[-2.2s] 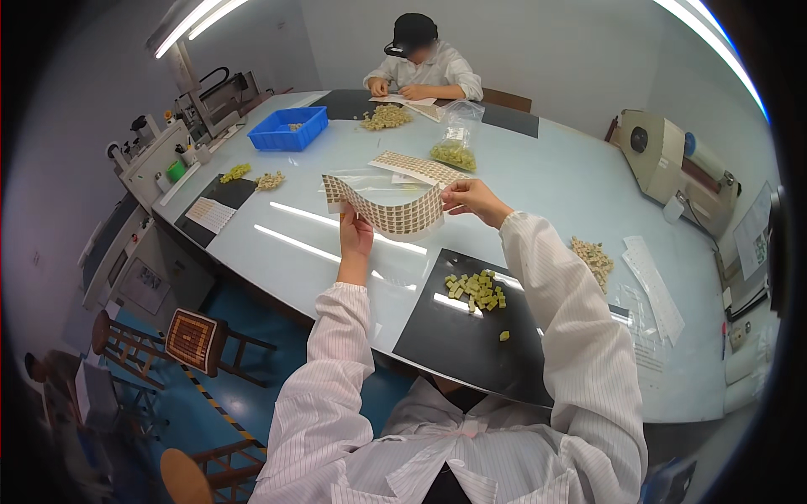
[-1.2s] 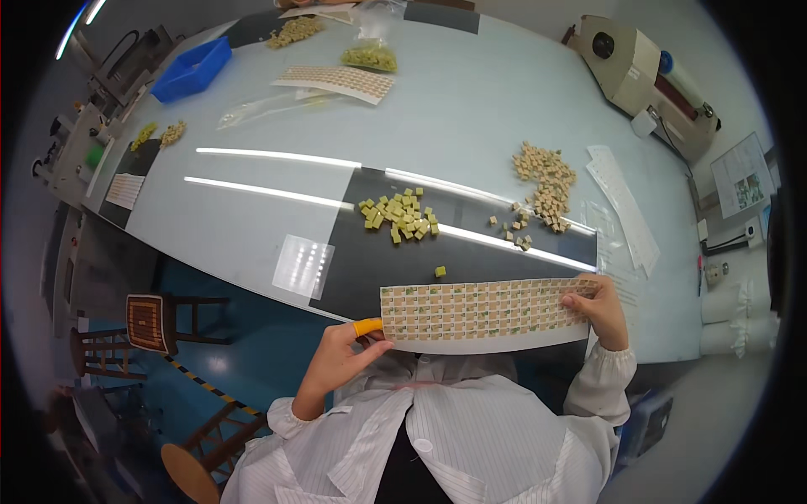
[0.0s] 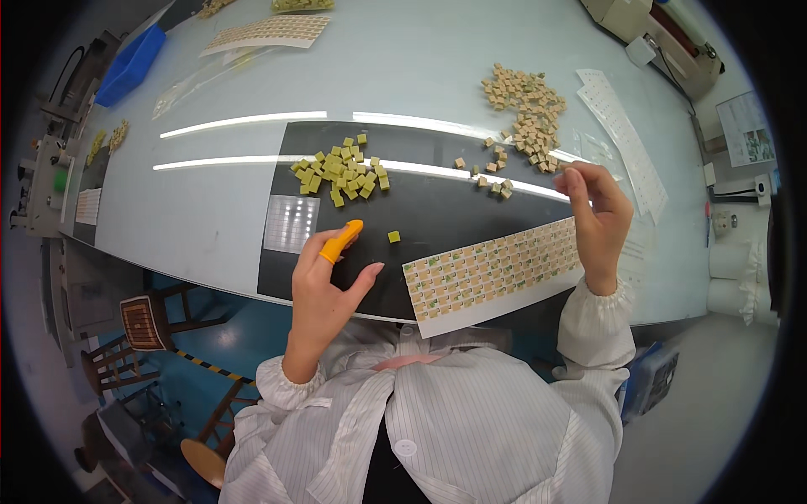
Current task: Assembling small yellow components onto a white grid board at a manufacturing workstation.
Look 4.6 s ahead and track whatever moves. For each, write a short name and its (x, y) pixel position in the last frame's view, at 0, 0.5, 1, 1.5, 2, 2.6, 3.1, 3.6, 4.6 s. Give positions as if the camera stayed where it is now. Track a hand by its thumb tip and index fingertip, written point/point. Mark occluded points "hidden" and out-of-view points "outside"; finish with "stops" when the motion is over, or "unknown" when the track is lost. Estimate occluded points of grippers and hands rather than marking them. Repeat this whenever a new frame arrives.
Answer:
white sheet of tan stickers: (498, 275) (498, 275) (523, 260) (521, 257) (500, 257) (475, 263) stops
small yellow block: (393, 236) (393, 236) (390, 240) (392, 253) (401, 270) stops
left hand: (372, 266)/(356, 234) (395, 258)/(379, 225) (376, 257)/(371, 233) (378, 267)/(378, 246) (395, 285)/(394, 263) (408, 288)/(399, 265) (402, 284)/(397, 263) stops
right hand: (566, 175)/(560, 170) (475, 296)/(471, 289) (448, 318)/(427, 283) (458, 302)/(438, 276) (429, 275)/(430, 263) (433, 272)/(434, 263) (434, 265)/(437, 260) (420, 264)/(430, 268) (415, 265)/(424, 272)

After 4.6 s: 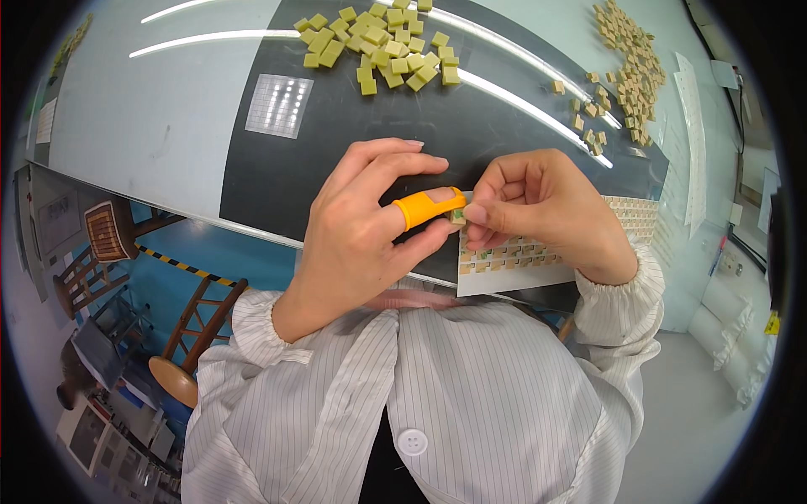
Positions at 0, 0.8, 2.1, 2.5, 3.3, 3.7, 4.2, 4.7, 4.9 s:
right hand: (469, 209)/(477, 219) (452, 217)/(475, 209) (484, 216)/(489, 200) (493, 226)/(495, 212) (484, 212)/(494, 208) (486, 208)/(494, 215) (477, 214)/(485, 217) stops

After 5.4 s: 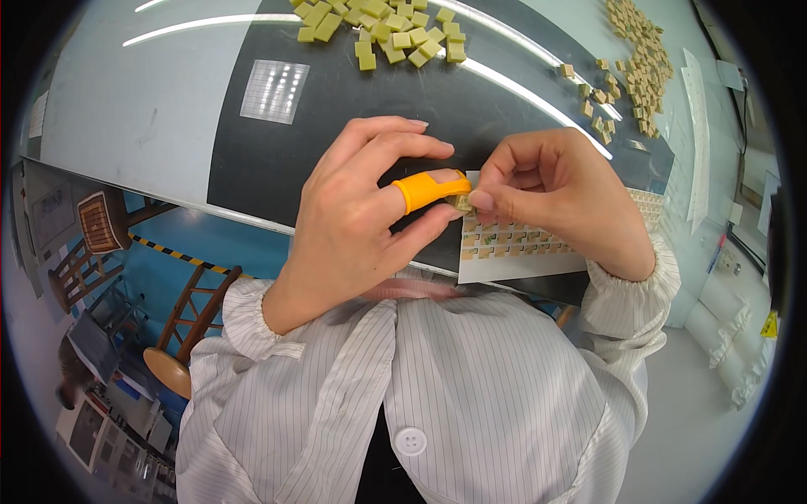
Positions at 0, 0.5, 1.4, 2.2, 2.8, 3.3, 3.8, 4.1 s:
right hand: (478, 200)/(490, 205) (471, 195)/(496, 200) (503, 213)/(511, 196) (489, 214)/(497, 207) (499, 234)/(508, 229) (488, 238)/(495, 230) (475, 206)/(483, 213) (477, 203)/(486, 211)

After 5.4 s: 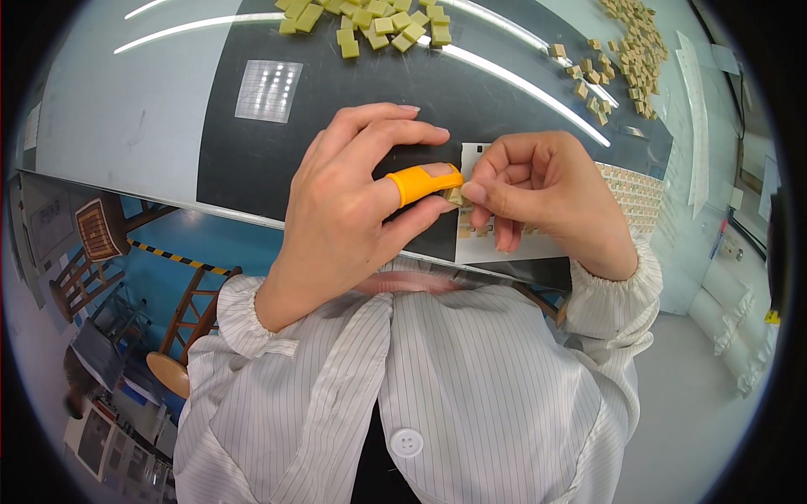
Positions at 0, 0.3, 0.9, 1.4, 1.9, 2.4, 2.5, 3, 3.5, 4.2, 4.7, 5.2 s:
right hand: (467, 189)/(479, 199) (467, 186)/(477, 202) (467, 186)/(480, 205) (456, 191)/(476, 196) (461, 201)/(476, 179) (458, 192)/(476, 191) (462, 193)/(478, 192) (481, 213)/(485, 197) (482, 213)/(492, 209) (472, 205)/(479, 208) stops

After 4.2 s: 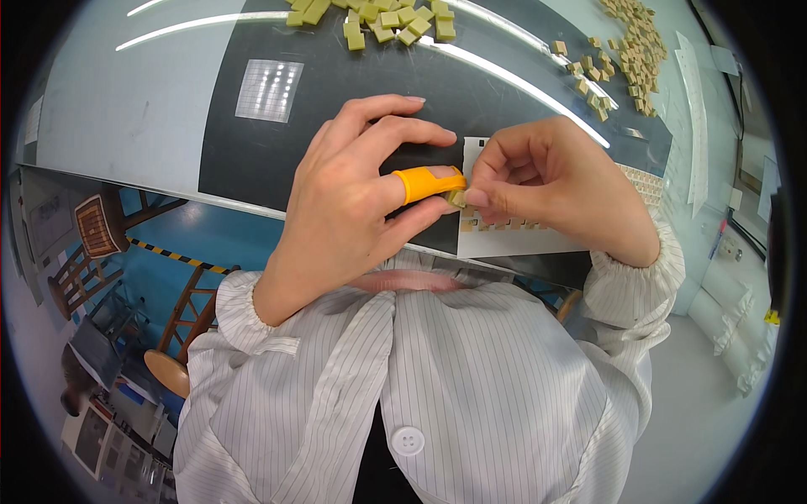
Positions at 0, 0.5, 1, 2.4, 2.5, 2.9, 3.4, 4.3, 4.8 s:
small yellow block: (456, 198) (458, 200) (458, 201) (447, 193) (448, 192) (450, 188) (449, 181) stops
small yellow block: hidden hidden hidden (448, 34) (448, 34) (448, 34) (448, 34) (453, 58) (447, 24)
left hand: (432, 206)/(446, 179) (433, 206)/(447, 179) (433, 206)/(448, 180) (430, 202)/(433, 179) (431, 201)/(434, 180) (434, 199)/(435, 172) (432, 193)/(434, 165) stops
right hand: (477, 200)/(484, 203) (475, 200)/(483, 203) (473, 199)/(481, 203) (578, 135)/(575, 129) (607, 118)/(606, 109) (508, 199)/(516, 179) (478, 66)/(476, 40) (465, 70)/(466, 50) (461, 40)/(463, 18)

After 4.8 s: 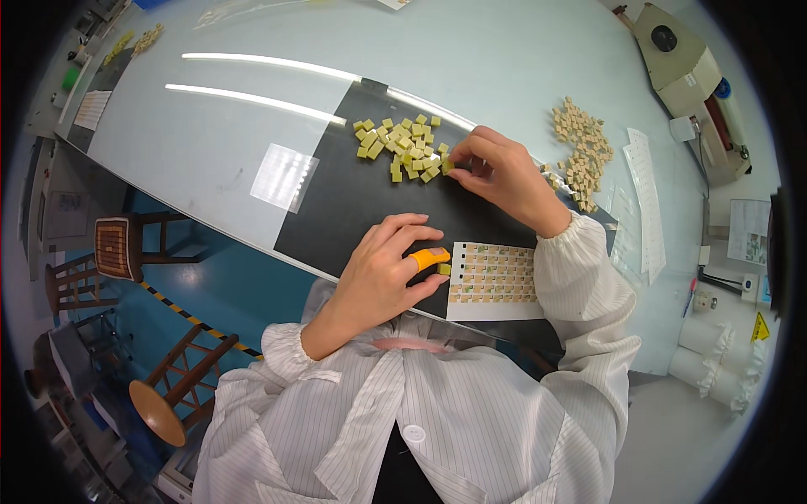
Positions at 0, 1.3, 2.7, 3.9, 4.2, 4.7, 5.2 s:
small yellow block: (444, 268) (443, 276) (444, 283) (446, 286) (446, 286) (446, 286) hidden
small yellow block: (448, 166) (447, 273) hidden hidden hidden hidden hidden
right hand: (455, 176)/(457, 160) (455, 283)/(456, 267) (463, 296)/(468, 288) (458, 283)/(462, 288) (458, 283)/(461, 288) (456, 283)/(462, 286) (447, 285)/(460, 283)

